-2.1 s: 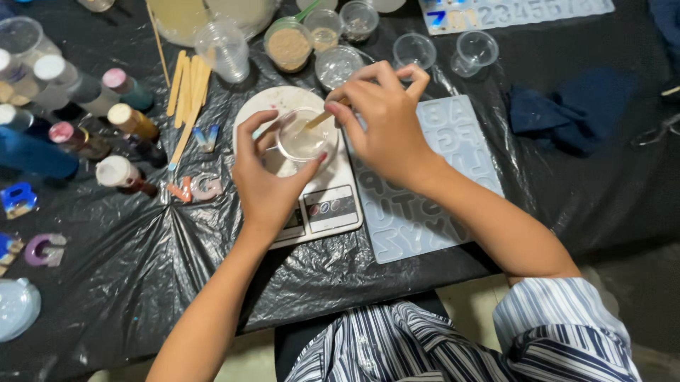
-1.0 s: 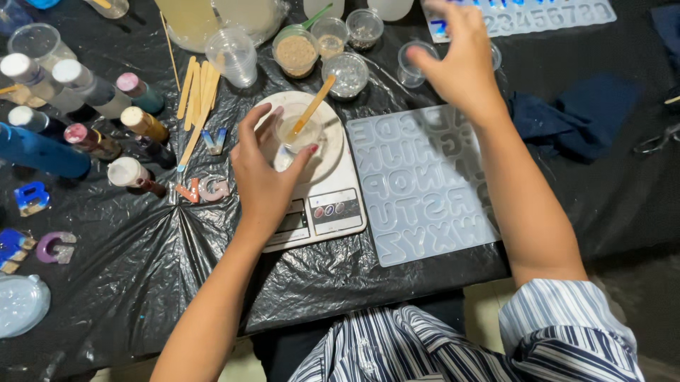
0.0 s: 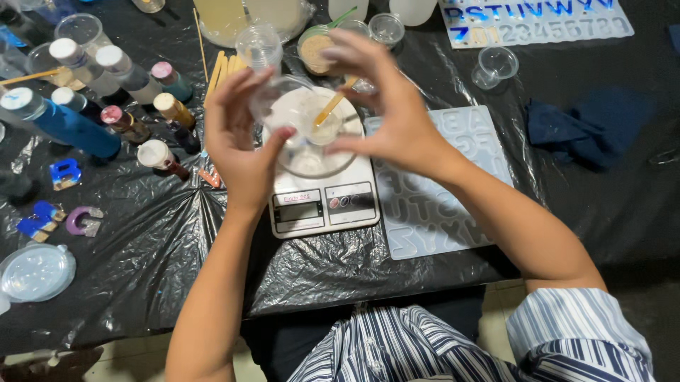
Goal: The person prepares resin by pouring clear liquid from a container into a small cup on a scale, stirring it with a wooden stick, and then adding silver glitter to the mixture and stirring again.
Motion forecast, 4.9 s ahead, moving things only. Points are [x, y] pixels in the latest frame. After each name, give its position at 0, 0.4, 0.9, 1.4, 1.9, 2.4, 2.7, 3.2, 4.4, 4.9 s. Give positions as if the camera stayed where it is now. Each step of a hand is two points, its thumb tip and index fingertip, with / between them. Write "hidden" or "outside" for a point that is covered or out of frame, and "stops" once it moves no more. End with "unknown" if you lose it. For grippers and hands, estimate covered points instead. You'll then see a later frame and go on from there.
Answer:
clear plastic mixing cup: [322, 123] [322, 123] [322, 123] [322, 123] [322, 123] [322, 123] [322, 123] [322, 123] [313, 124] [210, 126]
wooden stirring stick: [335, 102] [334, 100] [337, 99] [342, 91] [344, 91] [343, 94] [342, 96] [338, 107] [343, 104] [241, 109]
small clear plastic cup: [285, 106] [258, 114] [260, 110] [263, 102] [263, 104] [264, 103] [263, 103] [264, 103] [418, 27] [368, 99]
left hand: [296, 123]/[245, 72] [271, 119]/[215, 66] [278, 118]/[222, 66] [275, 115]/[233, 71] [274, 113]/[238, 75] [274, 112]/[237, 74] [274, 112]/[238, 75] [274, 114]/[240, 76] [337, 139]/[292, 80] [235, 144]/[163, 85]
right hand: [319, 151]/[335, 34] [337, 94]/[339, 102] [340, 87]/[335, 88] [357, 71]/[347, 80] [357, 75]/[348, 82] [354, 77]/[347, 87] [352, 79]/[347, 88] [339, 98]/[338, 94] [410, 48]/[438, 8] [375, 130]/[377, 72]

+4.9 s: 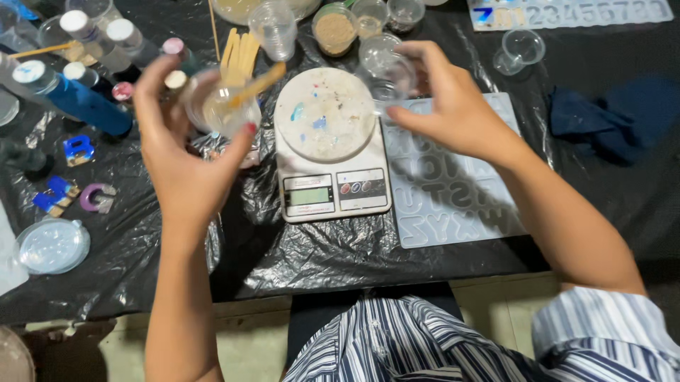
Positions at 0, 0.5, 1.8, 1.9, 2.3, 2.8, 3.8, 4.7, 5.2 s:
clear plastic mixing cup: [223, 104] [242, 188] stops
wooden stirring stick: [255, 87] [260, 182] stops
small clear plastic cup: [387, 80] [443, 85] [431, 100] [430, 101] [430, 105] [427, 107] [352, 100] [327, 111] [327, 111]
left hand: [248, 123]/[176, 57] [256, 208]/[216, 159] [378, 246]/[343, 198] [384, 253]/[354, 206] [392, 236]/[365, 189] [390, 226]/[365, 188] [317, 242]/[313, 217] [303, 245]/[310, 229] [306, 243]/[313, 228]
right hand: [391, 113]/[396, 52] [441, 108]/[450, 60] [429, 122]/[439, 73] [428, 122]/[439, 74] [427, 125]/[436, 78] [424, 127]/[433, 81] [359, 119]/[347, 62] [371, 132]/[363, 103] [389, 187]/[369, 182]

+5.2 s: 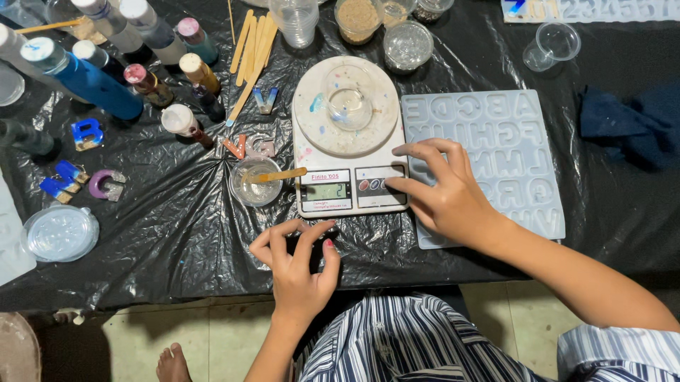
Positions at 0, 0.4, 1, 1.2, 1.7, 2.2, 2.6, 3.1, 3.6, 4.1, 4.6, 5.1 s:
clear plastic mixing cup: [256, 181] [256, 181] [256, 181] [256, 181] [268, 179] [358, 86] [352, 63] [365, 36] stops
wooden stirring stick: [280, 175] [280, 175] [280, 175] [280, 175] [298, 172] [397, 85] [386, 58] [402, 25] [392, 33] stops
left hand: [323, 241]/[332, 225] [322, 241]/[332, 227] [292, 243]/[287, 225] [278, 221]/[206, 188] [288, 204]/[207, 164] [377, 120]/[319, 54] [363, 99]/[306, 42] [300, 80]/[263, 40] [256, 76]/[237, 55] [256, 77]/[239, 58] [256, 79]/[242, 59] [256, 82]/[244, 61]
right hand: [411, 185]/[391, 180] [397, 186]/[390, 183] [414, 188]/[392, 186] [426, 183]/[394, 182] [375, 195]/[363, 167] [386, 63]/[350, 63] [371, 55]/[358, 29] [384, 27]/[381, 14] [378, 34]/[381, 24] [378, 33]/[382, 23] [379, 31]/[379, 18] [380, 33]/[382, 17]

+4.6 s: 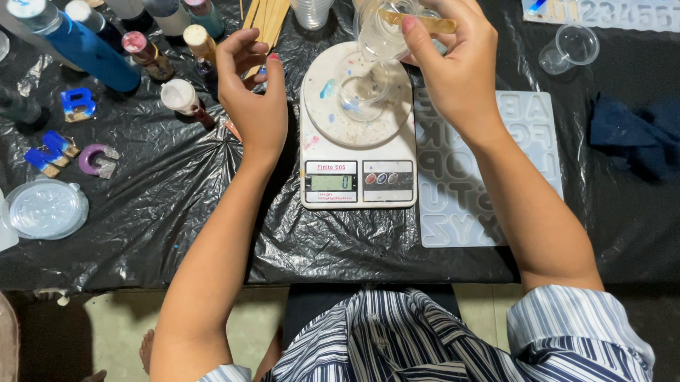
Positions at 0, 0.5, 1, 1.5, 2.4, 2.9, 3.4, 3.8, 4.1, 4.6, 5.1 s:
left hand: [268, 59]/[256, 35] [268, 61]/[258, 38] [267, 72]/[260, 41] [266, 74]/[260, 41] [267, 76]/[262, 43] stops

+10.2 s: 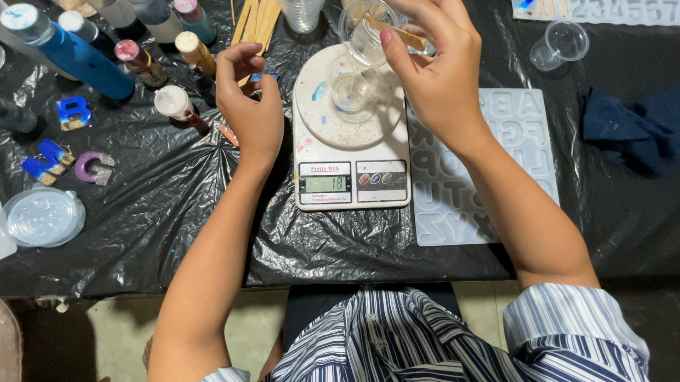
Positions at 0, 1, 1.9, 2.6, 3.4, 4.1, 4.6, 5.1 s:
clear plastic mixing cup: [371, 35] [376, 35] [382, 30] [380, 32] outside [488, 35] [482, 38] [480, 41]
wooden stirring stick: [395, 31] [406, 25] [416, 16] [416, 16] [477, 22] [518, 27] [513, 30] [510, 33]
left hand: [259, 82]/[258, 53] [260, 82]/[257, 52] [260, 81]/[259, 53] [261, 82]/[260, 53] [269, 85]/[268, 57] [269, 89]/[269, 61] stops
right hand: [386, 27]/[384, 5] [393, 21]/[389, 24] [409, 4]/[402, 7] [406, 8]/[401, 7] outside [512, 21]/[503, 21] [505, 26]/[496, 28] [504, 27]/[495, 30]

